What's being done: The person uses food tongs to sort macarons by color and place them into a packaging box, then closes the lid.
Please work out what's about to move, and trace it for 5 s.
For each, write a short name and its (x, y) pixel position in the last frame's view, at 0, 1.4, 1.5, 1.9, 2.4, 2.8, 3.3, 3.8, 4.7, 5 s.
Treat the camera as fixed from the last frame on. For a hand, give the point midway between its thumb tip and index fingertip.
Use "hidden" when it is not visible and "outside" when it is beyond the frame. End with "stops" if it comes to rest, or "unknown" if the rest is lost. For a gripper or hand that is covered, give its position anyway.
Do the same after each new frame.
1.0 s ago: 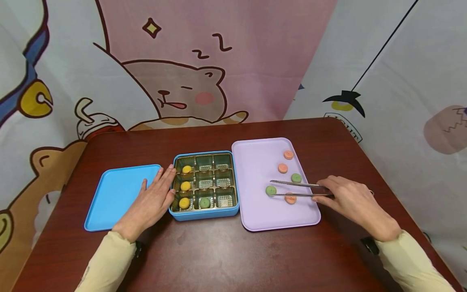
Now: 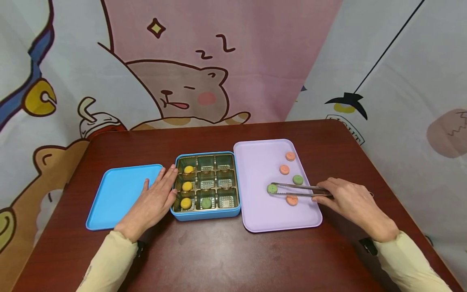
metal food tongs: (302, 191) (269, 176) (267, 176) (255, 173) (245, 173) (240, 174) (238, 176) (238, 176) (296, 172) (313, 177)
green macaron: (272, 188) (238, 173) (235, 173) (223, 172) (213, 173) (209, 176) (208, 177) (208, 182) stops
right hand: (322, 195) (290, 179) (287, 178) (276, 178) (264, 177) (258, 177) (255, 177) (254, 177) (316, 182) (336, 187)

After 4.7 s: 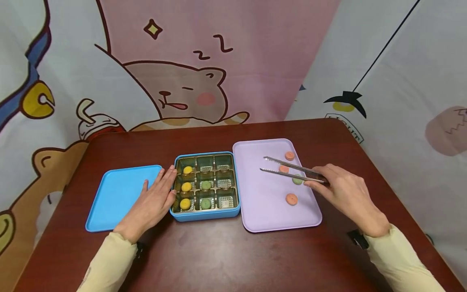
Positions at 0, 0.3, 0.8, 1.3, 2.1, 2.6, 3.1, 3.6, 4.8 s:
metal food tongs: (295, 172) (312, 176) (327, 185) (327, 189) (323, 187) (312, 179) (293, 173) (272, 169) (237, 160)
green macaron: (297, 180) (297, 180) (297, 180) (296, 182) (293, 179) (279, 171) (262, 167) (242, 164) (210, 160)
right hand: (315, 181) (335, 186) (350, 194) (348, 197) (344, 195) (331, 188) (313, 181) (290, 173) (257, 163)

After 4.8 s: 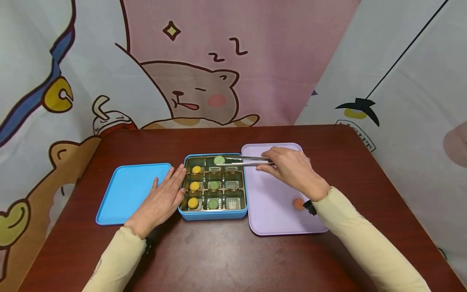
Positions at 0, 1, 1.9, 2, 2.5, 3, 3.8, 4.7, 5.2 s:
metal food tongs: (246, 161) (240, 163) (290, 176) (297, 180) (323, 192) (333, 202) (331, 202) (326, 196) (311, 192)
green macaron: (220, 161) (213, 169) stops
pink macaron: (298, 204) (298, 204) (298, 204) (298, 204) (298, 204) (298, 204) (298, 198) (293, 192) (277, 188)
right hand: (266, 166) (259, 166) (315, 186) (321, 190) (344, 202) (353, 209) (353, 210) (348, 204) (332, 199)

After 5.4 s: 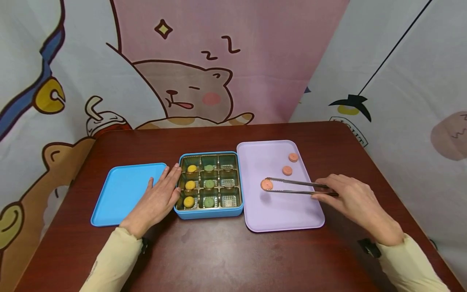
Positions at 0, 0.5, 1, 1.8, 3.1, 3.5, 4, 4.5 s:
metal food tongs: (299, 188) (284, 188) (269, 190) (262, 192) (287, 175) (311, 173) (316, 176) (315, 177)
pink macaron: (266, 185) (251, 188) (235, 192) (230, 196) (231, 202) stops
right hand: (320, 194) (305, 193) (289, 192) (280, 193) (309, 183) (333, 182) stops

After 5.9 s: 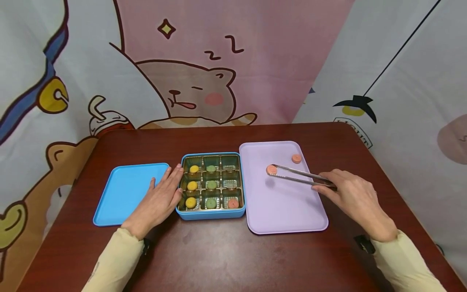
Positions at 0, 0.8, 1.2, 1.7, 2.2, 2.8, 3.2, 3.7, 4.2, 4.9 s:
metal food tongs: (302, 177) (272, 177) (264, 177) (260, 178) (274, 173) (309, 167) (317, 168) (321, 168) (321, 169) (316, 168)
pink macaron: (271, 170) (241, 173) (234, 176) (231, 179) (231, 183) stops
right hand: (323, 186) (292, 182) (284, 182) (280, 181) (295, 179) (330, 178) (338, 177) (342, 178) (341, 179) (338, 178)

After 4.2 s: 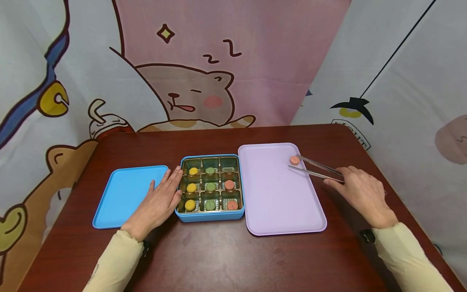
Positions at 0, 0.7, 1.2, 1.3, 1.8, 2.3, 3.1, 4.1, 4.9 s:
metal food tongs: (319, 170) (314, 169) (313, 170) (313, 170) (310, 169) (301, 167) (277, 164) (254, 165) (296, 163)
pink macaron: (295, 161) (289, 162) (289, 162) (288, 162) (284, 161) (272, 159) (248, 157) (229, 163) (230, 170)
right hand: (339, 180) (335, 179) (334, 179) (334, 178) (331, 179) (321, 177) (298, 173) (274, 169) (315, 173)

